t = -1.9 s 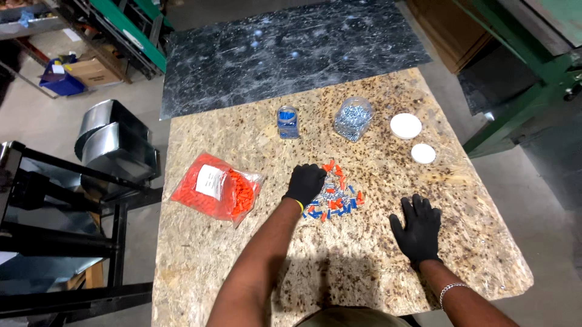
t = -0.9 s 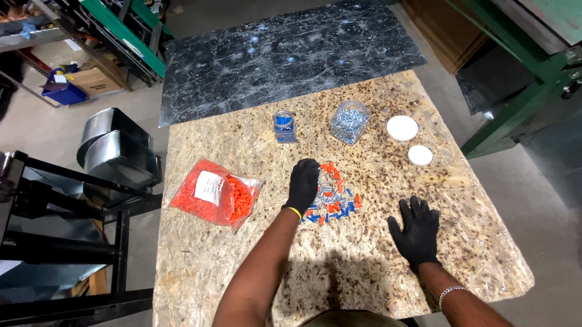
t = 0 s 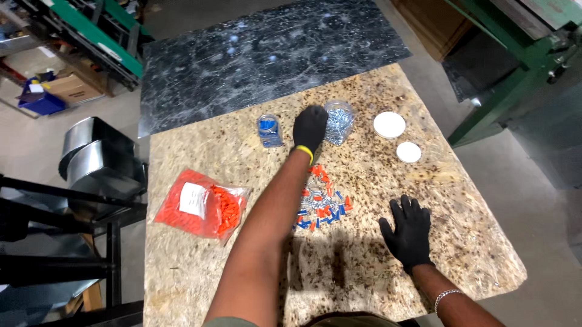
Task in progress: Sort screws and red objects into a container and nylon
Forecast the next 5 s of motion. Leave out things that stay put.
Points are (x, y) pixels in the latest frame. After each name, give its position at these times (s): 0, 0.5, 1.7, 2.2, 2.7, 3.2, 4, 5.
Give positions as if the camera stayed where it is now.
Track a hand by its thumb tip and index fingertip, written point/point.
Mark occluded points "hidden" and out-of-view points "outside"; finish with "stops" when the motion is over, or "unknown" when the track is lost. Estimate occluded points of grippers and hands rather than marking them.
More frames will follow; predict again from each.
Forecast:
clear plastic bag of red wall plugs: (200, 205) (200, 205) (200, 205) (200, 205) (200, 205) (200, 205) (200, 205) (192, 194)
left hand: (324, 108)/(321, 116) (299, 145)/(299, 146) (308, 164)/(310, 158) (224, 201)/(223, 196) (280, 197)/(280, 186) (288, 207)/(287, 194) (232, 199)/(231, 197) (161, 191)/(163, 175)

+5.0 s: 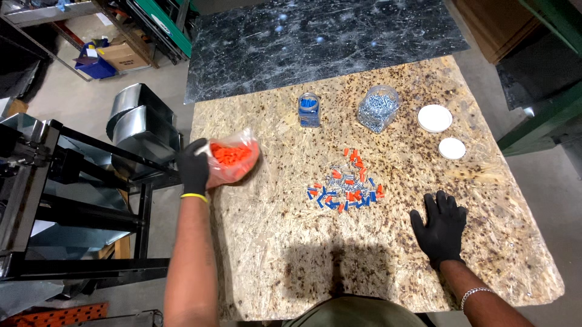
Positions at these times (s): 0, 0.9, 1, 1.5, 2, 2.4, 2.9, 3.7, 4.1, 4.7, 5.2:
clear plastic bag of red wall plugs: (231, 160) (231, 160) (236, 159) (250, 166) (242, 165) (236, 166) (235, 165) (240, 167) (237, 162) (243, 161) (243, 161)
left hand: (203, 154)/(206, 139) (209, 153)/(204, 140) (212, 152)/(207, 139) (255, 143)/(254, 126) (278, 139)/(281, 139) (287, 147)/(279, 143) (252, 166)/(247, 164) (269, 184)/(240, 161) (277, 173)/(258, 151) (319, 172)/(317, 175) (336, 181)/(337, 177)

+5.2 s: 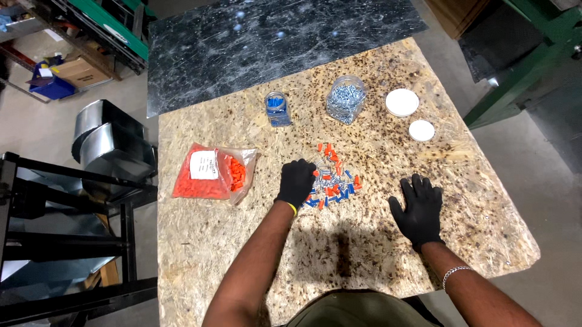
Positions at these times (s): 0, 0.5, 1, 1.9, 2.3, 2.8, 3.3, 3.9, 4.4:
left hand: (312, 178)/(312, 174) (315, 167)/(311, 151) (237, 162)/(234, 151) (287, 180)/(290, 176) (290, 200)/(284, 188) (291, 200)/(282, 193) (274, 112)/(265, 103) (324, 161)/(322, 161) (339, 178)/(336, 175)

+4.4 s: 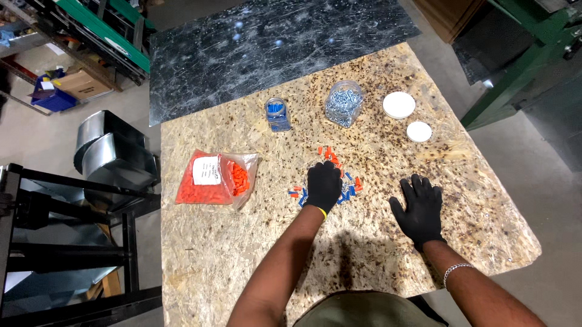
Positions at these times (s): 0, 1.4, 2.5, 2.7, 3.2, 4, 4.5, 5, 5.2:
left hand: (340, 181)/(336, 178) (335, 92)/(335, 94) (303, 170)/(303, 165) (307, 170)/(307, 166) (305, 160)/(306, 161) (326, 108)/(322, 112) (309, 110)/(312, 108) (295, 165)/(296, 160) (303, 180)/(302, 174)

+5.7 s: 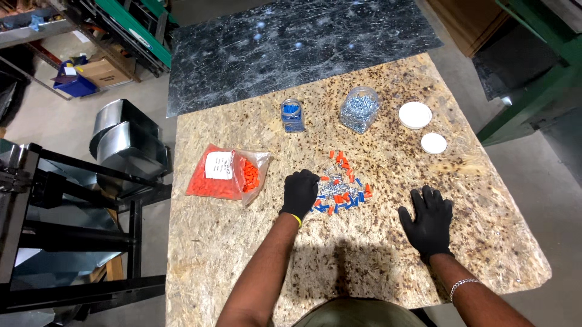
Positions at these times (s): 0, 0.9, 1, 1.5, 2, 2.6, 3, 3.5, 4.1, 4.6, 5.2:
small silver screw: hidden (318, 187) (317, 187) (318, 172) hidden hidden hidden hidden hidden hidden hidden
left hand: (316, 185)/(317, 181) (322, 188)/(319, 185) (321, 187)/(318, 184) (325, 167)/(318, 166) (356, 104)/(354, 93) (315, 151)/(317, 150) (314, 183)/(310, 182) (317, 186)/(313, 186) (325, 164)/(324, 165) (357, 97)/(351, 102) (322, 157)/(322, 160)

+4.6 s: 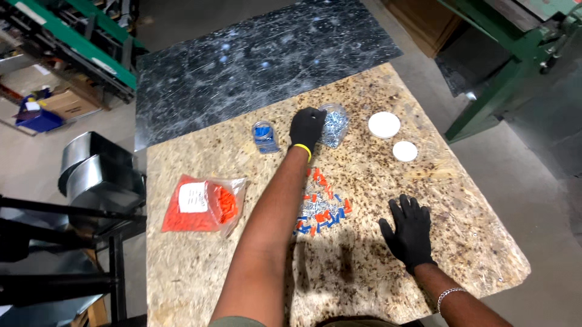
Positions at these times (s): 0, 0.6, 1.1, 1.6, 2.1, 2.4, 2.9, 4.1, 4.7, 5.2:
left hand: (324, 112)/(320, 117) (296, 176)/(297, 178) (336, 219)/(334, 213) (339, 217)/(335, 213) (328, 213)/(323, 209) (326, 219)/(317, 209) (317, 209)/(312, 205) (331, 212)/(333, 207) (225, 191)/(221, 187) (299, 259)/(272, 239)

